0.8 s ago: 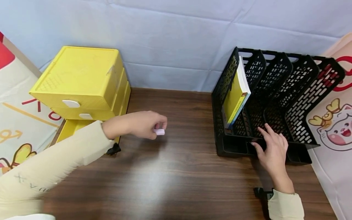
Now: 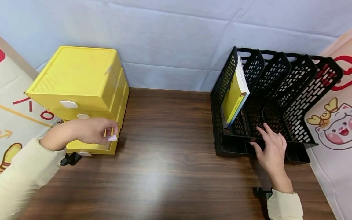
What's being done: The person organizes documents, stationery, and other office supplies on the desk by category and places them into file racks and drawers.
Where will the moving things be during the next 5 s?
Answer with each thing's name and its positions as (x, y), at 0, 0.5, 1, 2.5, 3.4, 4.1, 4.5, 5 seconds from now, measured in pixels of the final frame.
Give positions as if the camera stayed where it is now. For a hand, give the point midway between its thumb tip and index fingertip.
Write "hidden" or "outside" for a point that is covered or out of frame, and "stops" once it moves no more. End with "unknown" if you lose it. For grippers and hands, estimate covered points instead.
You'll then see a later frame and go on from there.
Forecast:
small pink eraser: (112, 138) (102, 137) (102, 143) stops
left hand: (116, 139) (107, 139) (105, 144) (108, 139) (72, 162) (82, 161) (91, 160) (98, 159)

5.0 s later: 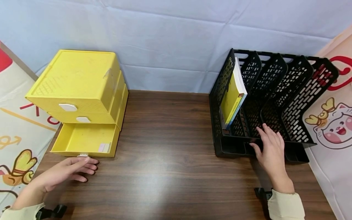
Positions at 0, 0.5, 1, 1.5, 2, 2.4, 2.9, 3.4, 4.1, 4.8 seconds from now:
yellow drawer with white handle: (86, 141) (86, 141) (86, 141) (87, 140) (87, 139) (89, 136) (90, 133) (91, 129) stops
left hand: (97, 161) (90, 158) (90, 157) (90, 157) (91, 155) (93, 149) (96, 141) (98, 134) (99, 131) unknown

